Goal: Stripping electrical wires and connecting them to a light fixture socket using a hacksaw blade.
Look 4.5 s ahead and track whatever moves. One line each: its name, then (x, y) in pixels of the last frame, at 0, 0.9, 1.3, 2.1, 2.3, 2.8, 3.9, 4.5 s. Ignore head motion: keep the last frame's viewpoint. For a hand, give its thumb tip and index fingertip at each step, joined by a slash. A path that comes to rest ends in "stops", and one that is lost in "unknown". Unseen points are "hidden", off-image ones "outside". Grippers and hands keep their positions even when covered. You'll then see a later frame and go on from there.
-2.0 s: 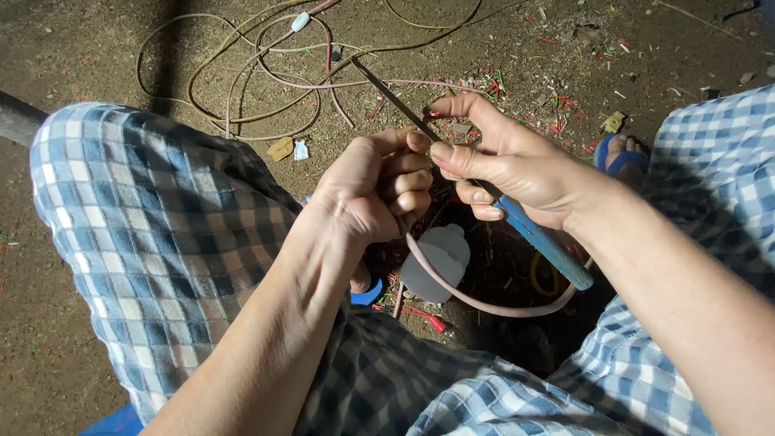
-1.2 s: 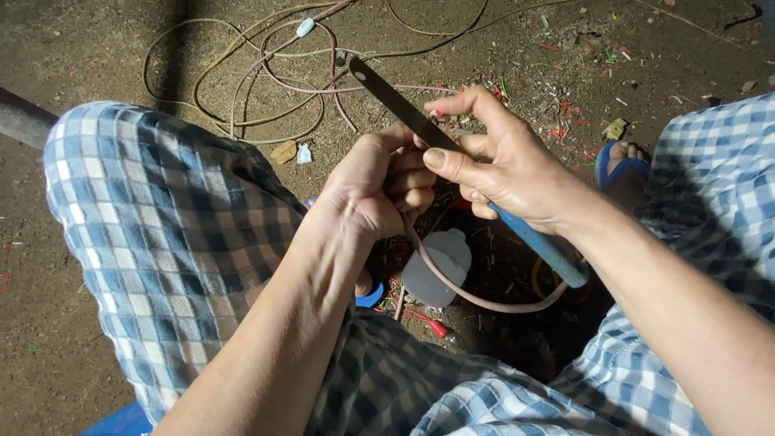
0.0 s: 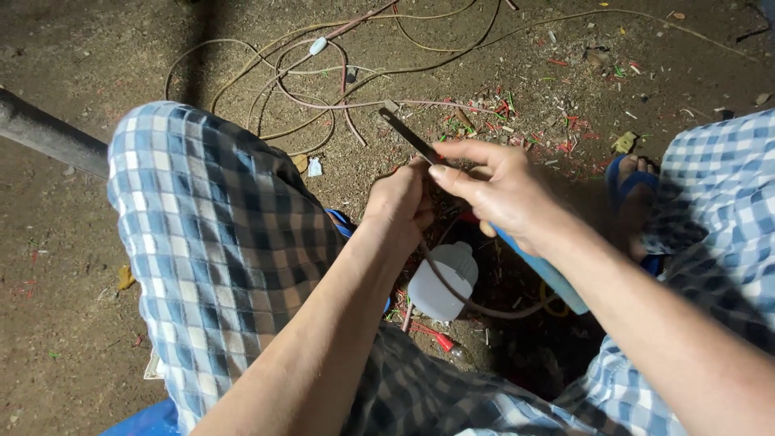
blue-handled blade: (482, 211) (473, 215) (482, 210) (483, 175) (502, 178) (505, 169) (496, 191) (494, 194)
pink electrical cable: (463, 299) (455, 289) (451, 287) (434, 302) (428, 317) (428, 299) stops
left hand: (422, 154)/(433, 174) (420, 166)/(432, 170) (432, 153)/(440, 164) (421, 121)/(428, 137) (430, 123)/(440, 144) (424, 129)/(433, 134) (421, 131)/(424, 139) (417, 139)/(425, 141)
right hand: (440, 172)/(438, 150) (440, 169)/(437, 157) (449, 153)/(456, 150) (456, 116)/(439, 125) (483, 122)/(450, 118) (493, 116)/(442, 101) (485, 150)/(458, 144) (481, 156)/(451, 145)

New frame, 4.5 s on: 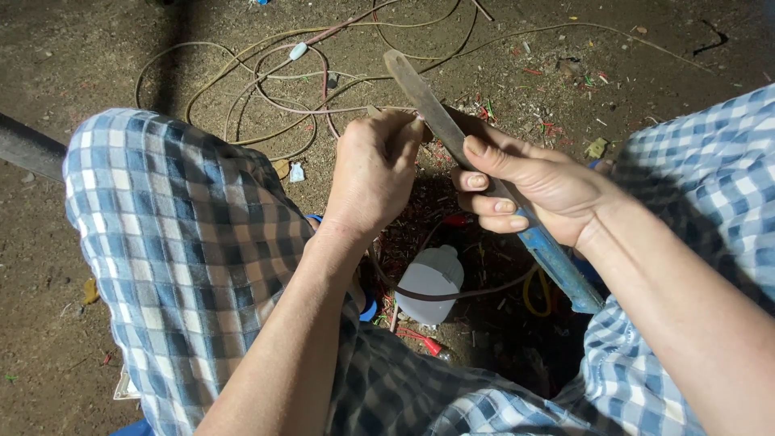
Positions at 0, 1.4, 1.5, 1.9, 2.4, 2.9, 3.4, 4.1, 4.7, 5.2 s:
blue-handled blade: (493, 184) (481, 211) (481, 211) (467, 205) (558, 197) (539, 202) (510, 197) (522, 178) (541, 131) (535, 185)
pink electrical cable: (424, 297) (455, 305) (458, 302) (455, 307) (437, 321) (433, 312) (448, 315) (438, 308) (450, 300) (424, 284)
left hand: (414, 132)/(422, 134) (419, 163)/(440, 170) (419, 161)/(440, 170) (422, 179)/(426, 193) (415, 162)/(414, 168) (415, 154)/(428, 165) (446, 165)/(446, 173) (464, 170)/(468, 187) (484, 152)/(534, 162) (401, 104)/(422, 107)
right hand: (480, 147)/(449, 136) (448, 184)/(438, 166) (441, 184)/(437, 163) (436, 201)/(432, 182) (537, 131)/(559, 120) (511, 149)/(534, 130) (453, 158)/(483, 170) (463, 148)/(485, 158) (518, 129)/(502, 133) (509, 101)/(491, 144)

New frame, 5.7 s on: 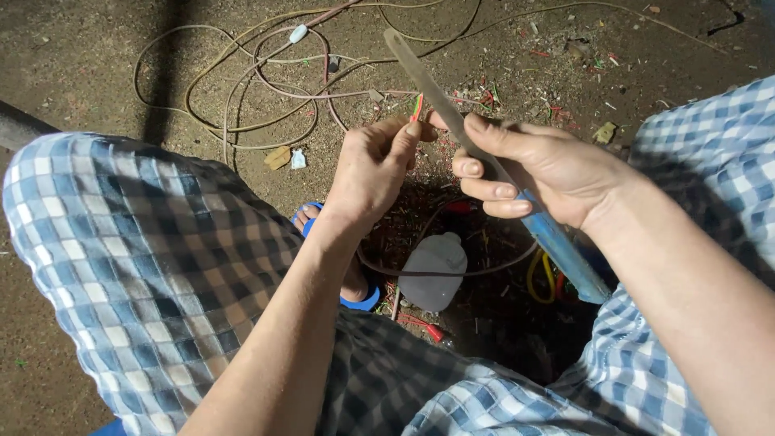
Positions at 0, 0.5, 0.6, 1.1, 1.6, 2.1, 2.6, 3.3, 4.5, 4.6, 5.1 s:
blue-handled blade: (500, 173) (499, 176) (499, 176) (495, 173) (501, 169) (498, 184) (497, 187) (478, 193) (484, 191) (485, 190) (516, 148)
pink electrical cable: (412, 274) (411, 266) (411, 264) (412, 264) (418, 276) (412, 269) (409, 266) (404, 255) (403, 279) (407, 280) (413, 291)
left hand: (417, 130)/(431, 142) (423, 139)/(434, 143) (422, 140)/(432, 144) (415, 133)/(428, 144) (411, 127)/(431, 146) (415, 137)/(431, 154) (418, 141)/(424, 158) (409, 145)/(416, 142) (407, 140)/(419, 167) (402, 134)/(420, 164) (402, 131)/(425, 151)
right hand: (477, 122)/(434, 121) (477, 126)/(448, 129) (476, 127)/(447, 129) (472, 128)/(433, 120) (478, 115)/(432, 119) (472, 143)/(448, 150) (468, 153)/(438, 150) (455, 152)/(459, 173) (456, 160)/(428, 145) (459, 158)/(429, 139) (501, 100)/(446, 98)

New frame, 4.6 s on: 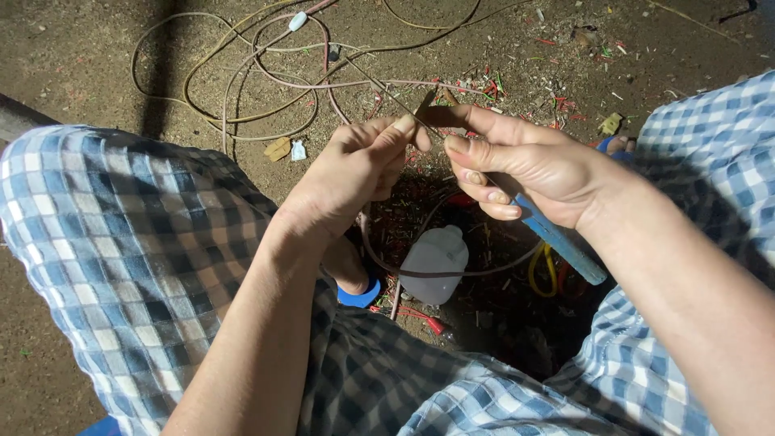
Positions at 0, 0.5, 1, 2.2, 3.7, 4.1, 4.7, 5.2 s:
blue-handled blade: (490, 182) (524, 138) (521, 122) (484, 147) (512, 135) (510, 163) (523, 175) (515, 192)
pink electrical cable: (409, 274) (415, 284) (412, 277) (416, 271) (414, 257) (415, 255) (425, 242) (421, 248)
left hand: (406, 123)/(424, 155) (405, 120)/(429, 141) (431, 139)/(447, 154) (426, 136)/(432, 135) (433, 132)/(436, 123) (426, 139)/(430, 130) (420, 129)/(425, 117) (415, 131)/(421, 126)
right hand: (465, 148)/(433, 129) (510, 87)/(452, 85) (462, 114)/(454, 87) (445, 139)/(447, 144) (466, 119)/(463, 125) (482, 113)/(436, 126) (493, 120)/(446, 111) (480, 140)/(459, 142)

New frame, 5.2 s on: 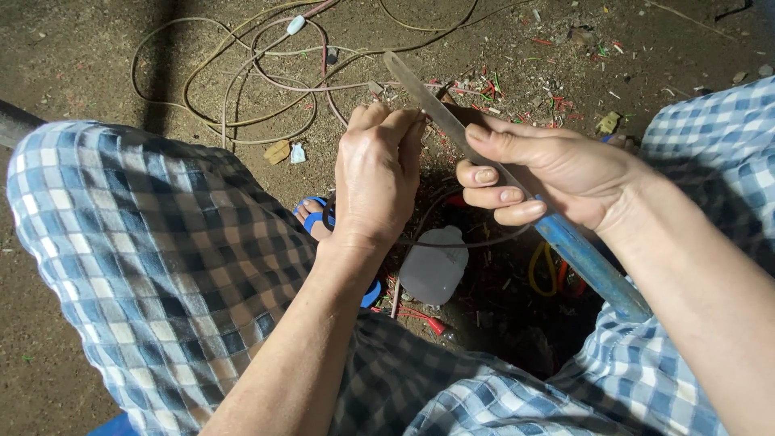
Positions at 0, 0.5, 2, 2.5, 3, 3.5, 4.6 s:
blue-handled blade: (515, 188) (501, 192) (507, 145) (534, 136) (534, 144) (514, 158) (508, 187)
pink electrical cable: (421, 245) (422, 246) (423, 259) (420, 283) (425, 282) (415, 257) (406, 266)
left hand: (415, 127)/(422, 122) (415, 132)/(420, 128) (435, 151)/(439, 140) (450, 135)/(482, 154) (441, 109)/(468, 116) (422, 116)/(437, 129) (423, 122)/(436, 143)
right hand: (480, 136)/(459, 139) (464, 146)/(448, 139) (455, 130)/(462, 138) (482, 110)/(473, 114) (485, 91)/(470, 118) (500, 107)/(443, 95) (481, 137)/(453, 137)

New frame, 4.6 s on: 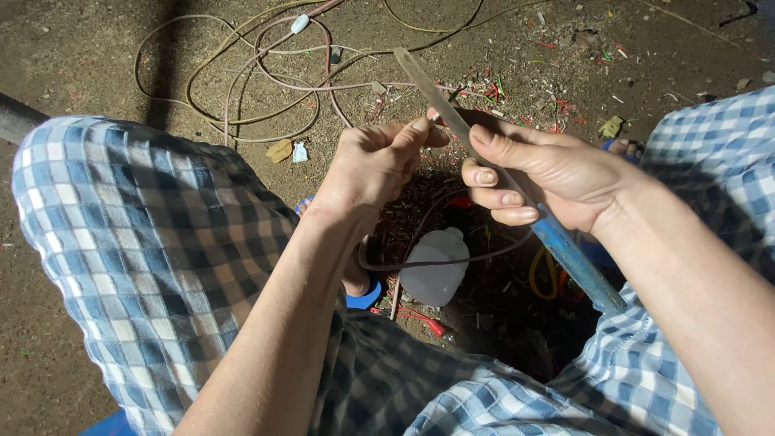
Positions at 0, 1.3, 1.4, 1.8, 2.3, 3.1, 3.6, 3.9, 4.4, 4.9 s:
pink electrical cable: (409, 265) (418, 273) (418, 270) (428, 255) (434, 249) (431, 256) stops
left hand: (427, 122)/(440, 142) (432, 136)/(449, 145) (433, 140)/(449, 143) (424, 150)/(437, 142) (428, 136)/(423, 140) (422, 134)/(427, 131) (427, 133)/(429, 124) (435, 130)/(431, 129) (430, 135)/(430, 134) (419, 146)/(429, 144)
right hand: (485, 136)/(458, 136) (450, 150)/(446, 127) (450, 150)/(449, 125) (444, 141)/(444, 124) (447, 122)/(442, 125) (486, 101)/(458, 106) (487, 111)/(444, 109) (489, 112)/(452, 117) (485, 112)/(440, 108) (476, 127)/(449, 126)

